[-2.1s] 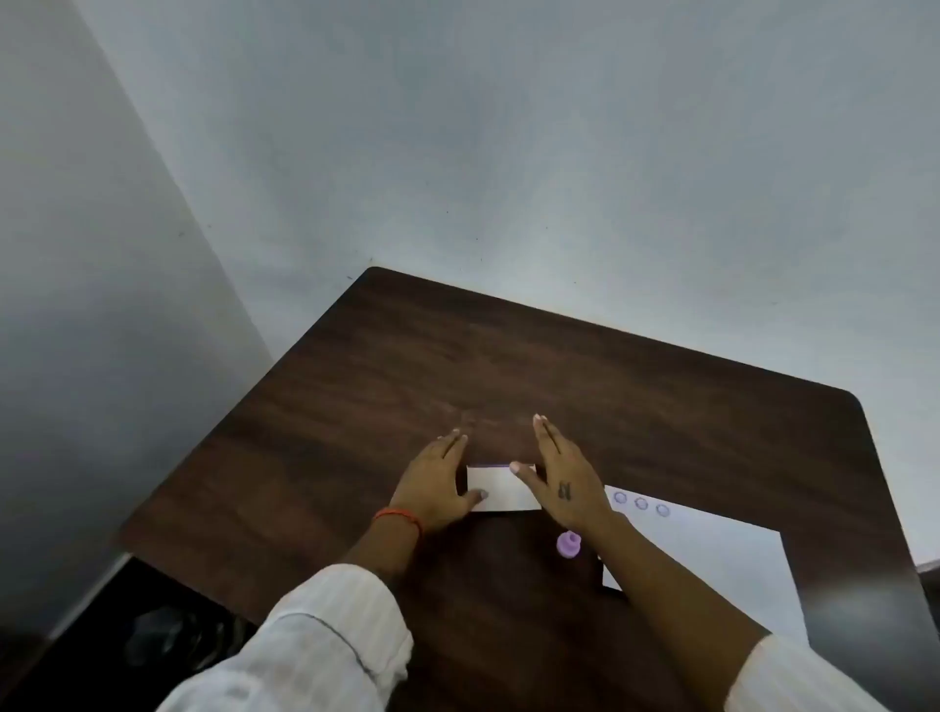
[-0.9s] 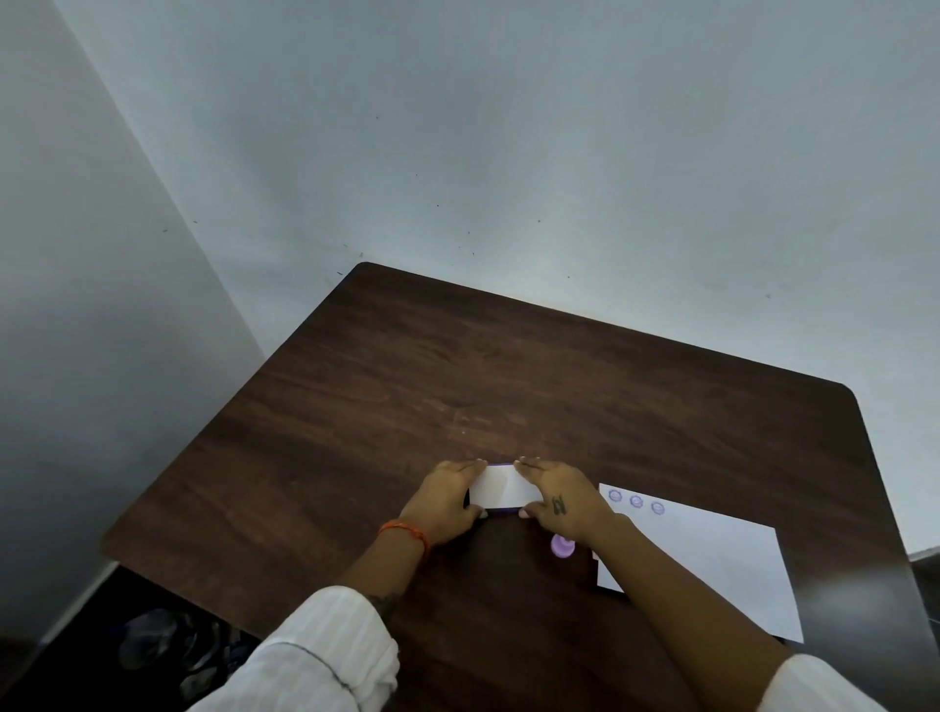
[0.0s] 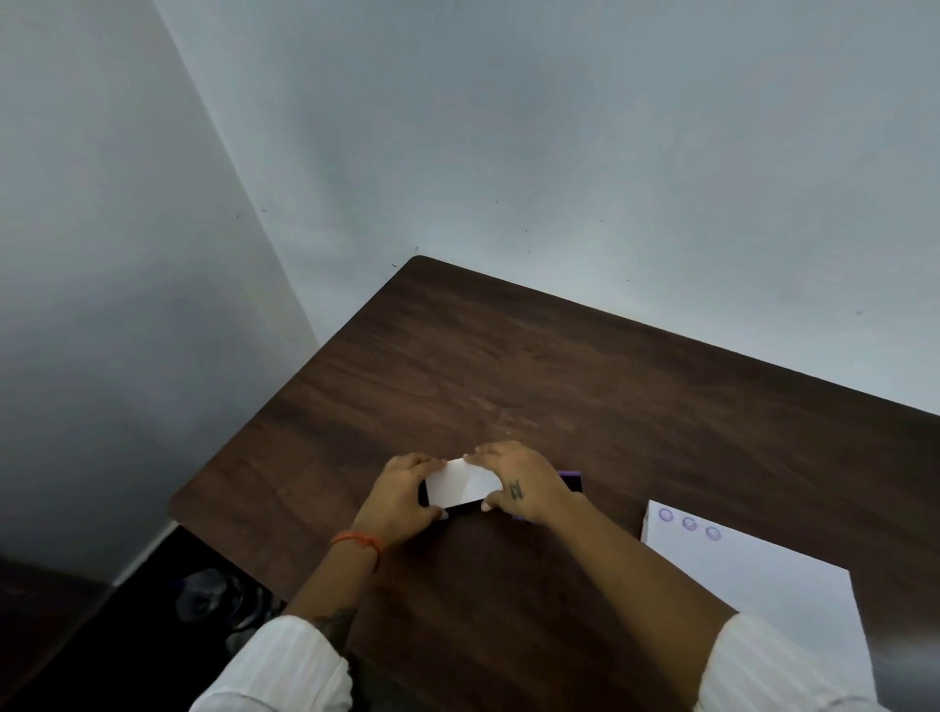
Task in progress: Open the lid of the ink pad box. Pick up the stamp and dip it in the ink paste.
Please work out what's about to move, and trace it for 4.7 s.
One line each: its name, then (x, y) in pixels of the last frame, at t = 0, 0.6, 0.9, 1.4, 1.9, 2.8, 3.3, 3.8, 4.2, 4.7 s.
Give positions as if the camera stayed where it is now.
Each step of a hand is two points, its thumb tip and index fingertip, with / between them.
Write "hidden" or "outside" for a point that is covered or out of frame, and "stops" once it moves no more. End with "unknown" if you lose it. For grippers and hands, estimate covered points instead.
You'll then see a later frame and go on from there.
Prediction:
small pink-purple stamp: (608, 558) (608, 558) (608, 558) (609, 557) (614, 543) (614, 542) (632, 534) (649, 532) (638, 522) (600, 499)
round purple stamp cap: (606, 566) (606, 566) (606, 566) (607, 566) (605, 549) (598, 542) (597, 551) (600, 570) stops
left hand: (446, 510)/(440, 453) (476, 498)/(471, 426) (554, 490)/(547, 408) (610, 574)/(612, 523) (613, 562)/(612, 527) (605, 554)/(607, 520) (604, 570)/(609, 543) (609, 586)/(606, 536) (557, 530)/(547, 486) (553, 521)/(522, 457)
right hand: (485, 500)/(469, 446) (488, 493)/(484, 431) (550, 469)/(564, 409) (603, 547)/(601, 548) (612, 540)/(609, 535) (610, 535)/(610, 525) (640, 535)/(629, 524) (655, 545)/(650, 523) (644, 527)/(639, 509) (597, 498)/(598, 485)

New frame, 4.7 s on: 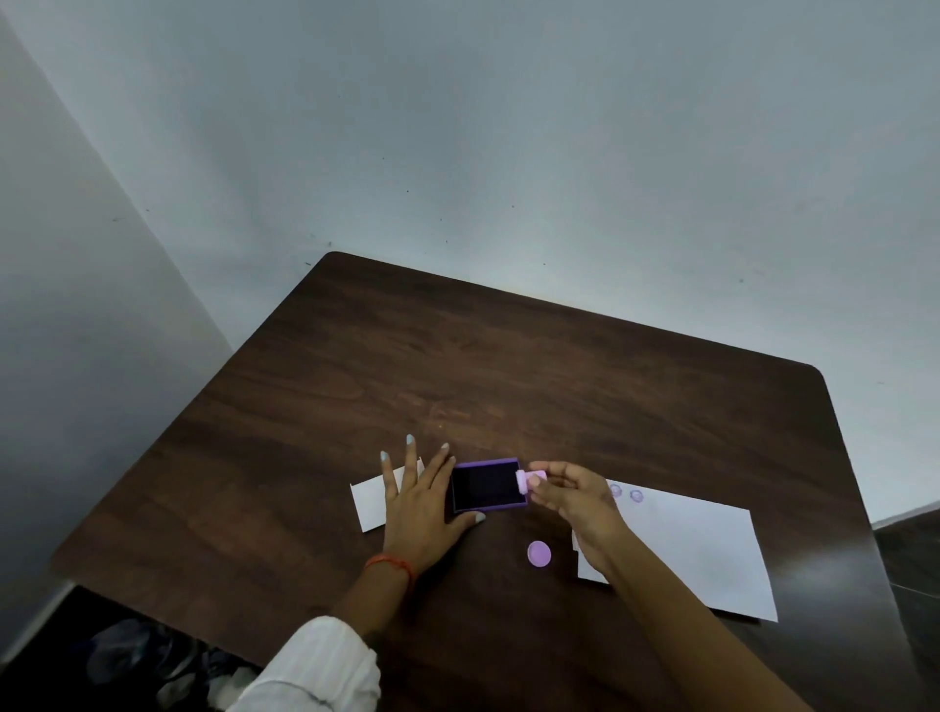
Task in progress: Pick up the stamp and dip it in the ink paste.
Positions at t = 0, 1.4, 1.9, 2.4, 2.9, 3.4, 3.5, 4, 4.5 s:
small pink-purple stamp: (532, 480) (488, 490) (492, 481) (491, 481) (507, 487) (506, 489) (504, 490) (521, 487) (518, 489)
left hand: (489, 508)/(455, 449) (493, 506)/(470, 455) stops
right hand: (528, 480)/(529, 467) (488, 510)/(483, 478) (502, 507)/(496, 489) (504, 499)/(496, 486) (513, 489)/(504, 480) (516, 509)/(504, 491) (522, 516)/(507, 496) (524, 480)/(518, 481) (530, 508)/(521, 495)

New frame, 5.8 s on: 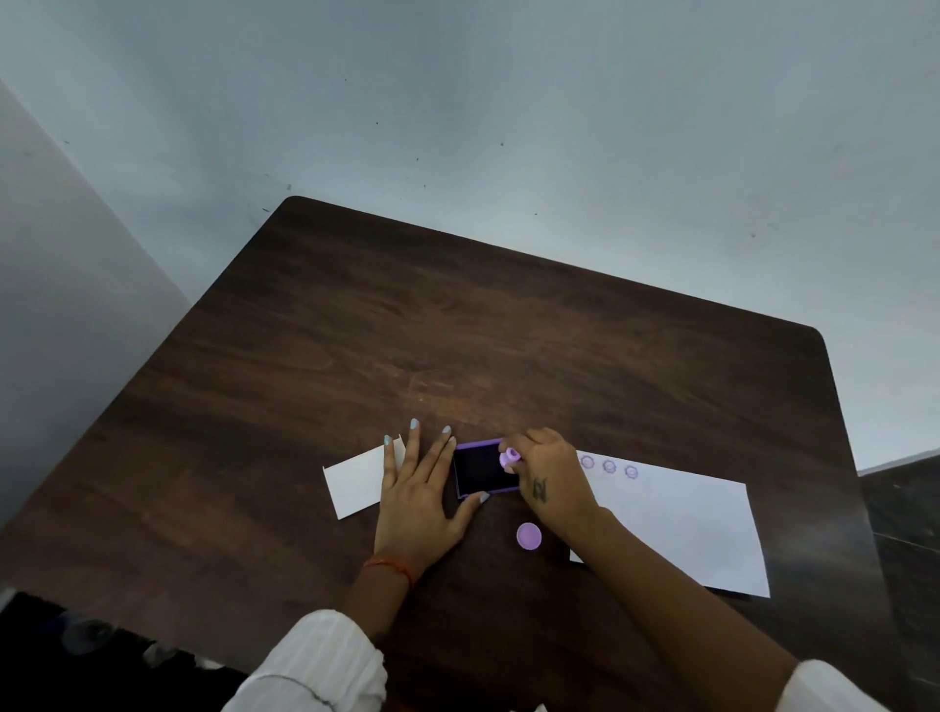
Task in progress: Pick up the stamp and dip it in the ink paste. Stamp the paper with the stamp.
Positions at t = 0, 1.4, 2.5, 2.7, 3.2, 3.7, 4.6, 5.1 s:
small pink-purple stamp: (510, 460) (683, 496) (688, 465) (677, 467) (659, 473) (650, 474) (648, 474) (722, 481)
left hand: (485, 488)/(454, 434) (562, 499)/(531, 430) (610, 504)/(568, 449) (610, 503)/(568, 448) (610, 505)/(569, 448) (609, 504)/(568, 447) (605, 509)/(569, 446) (622, 502)/(580, 420)
right hand: (521, 473)/(509, 458) (690, 505)/(669, 491) (684, 456)/(690, 456) (676, 462)/(677, 457) (659, 467)/(662, 457) (651, 473)/(651, 456) (647, 491)/(646, 470) (720, 480)/(715, 470)

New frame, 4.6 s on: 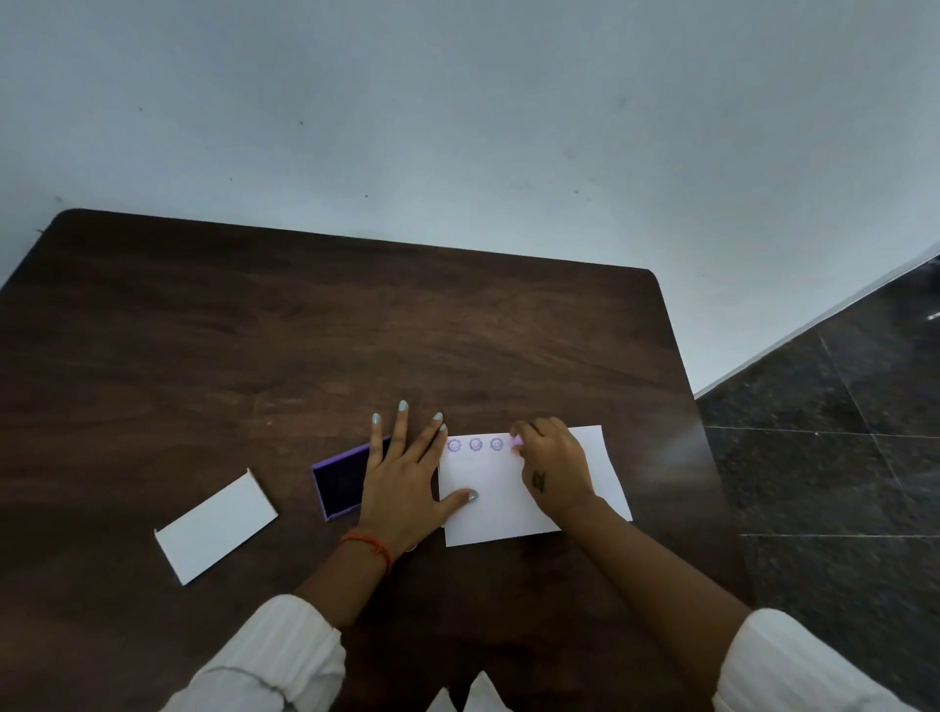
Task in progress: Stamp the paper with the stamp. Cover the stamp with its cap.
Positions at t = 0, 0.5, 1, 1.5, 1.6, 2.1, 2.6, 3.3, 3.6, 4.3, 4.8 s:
small pink-purple stamp: (517, 442) (572, 436) (507, 499) (479, 516) (477, 517) (445, 522) (434, 527) (433, 530) (432, 524) (420, 522) (409, 510)
round purple stamp cap: (409, 546) (409, 546) (409, 546) (403, 540) (406, 539) (412, 533) (413, 539) (413, 542) (410, 538) (398, 536) (406, 522)
left hand: (477, 490)/(439, 434) (479, 484)/(441, 406) (416, 551)/(395, 491) (417, 548)/(408, 522) (419, 547)/(409, 521) (422, 539)/(417, 504) (425, 548)/(415, 515) (423, 555)/(417, 524) (421, 551)/(413, 518) (409, 545)/(401, 508) (356, 555)/(340, 510)
right hand: (519, 459)/(514, 439) (570, 436)/(565, 427) (510, 506)/(501, 491) (479, 518)/(473, 508) (476, 519)/(470, 511) (439, 526)/(434, 505) (419, 530)/(419, 510) (428, 531)/(423, 519) (423, 528)/(421, 507) (395, 541)/(405, 515) (398, 513)/(404, 511)

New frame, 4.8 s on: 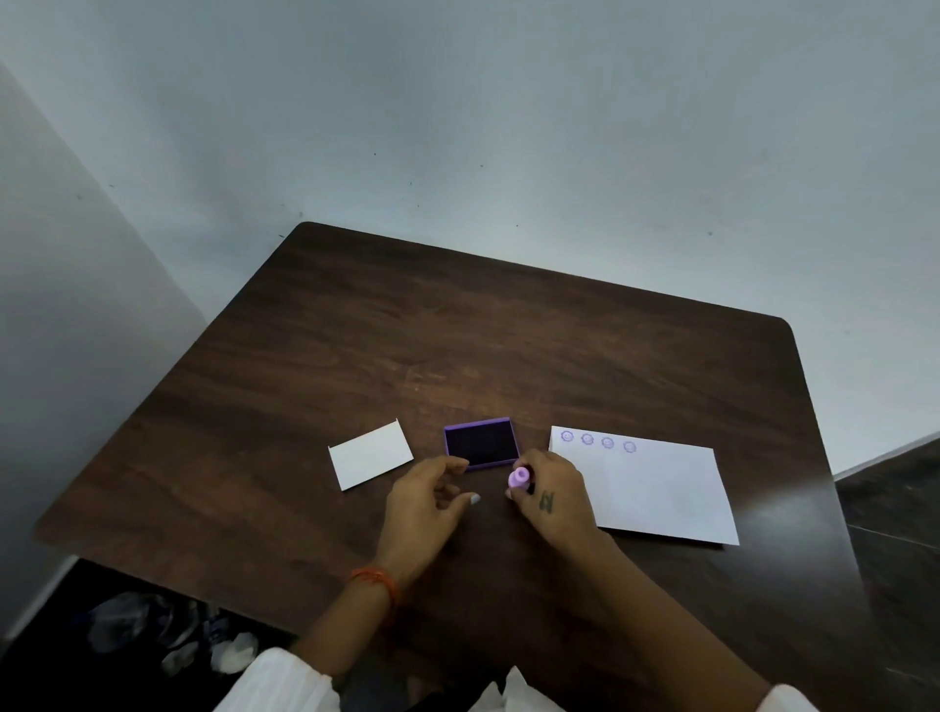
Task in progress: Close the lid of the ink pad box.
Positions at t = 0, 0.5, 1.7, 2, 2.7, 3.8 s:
white ink pad lid: (370, 455) (370, 455) (413, 423) (473, 418) (482, 447) (481, 444)
left hand: (476, 495)/(468, 456) (418, 468)/(397, 422) (394, 450)/(375, 404) (452, 446)/(431, 392) (465, 465)/(442, 416) (470, 469)/(448, 422)
right hand: (511, 477)/(515, 477) (460, 432)/(482, 391) (446, 434)/(433, 384) (502, 437)/(500, 385) (510, 463)/(510, 413) (506, 463)/(506, 411)

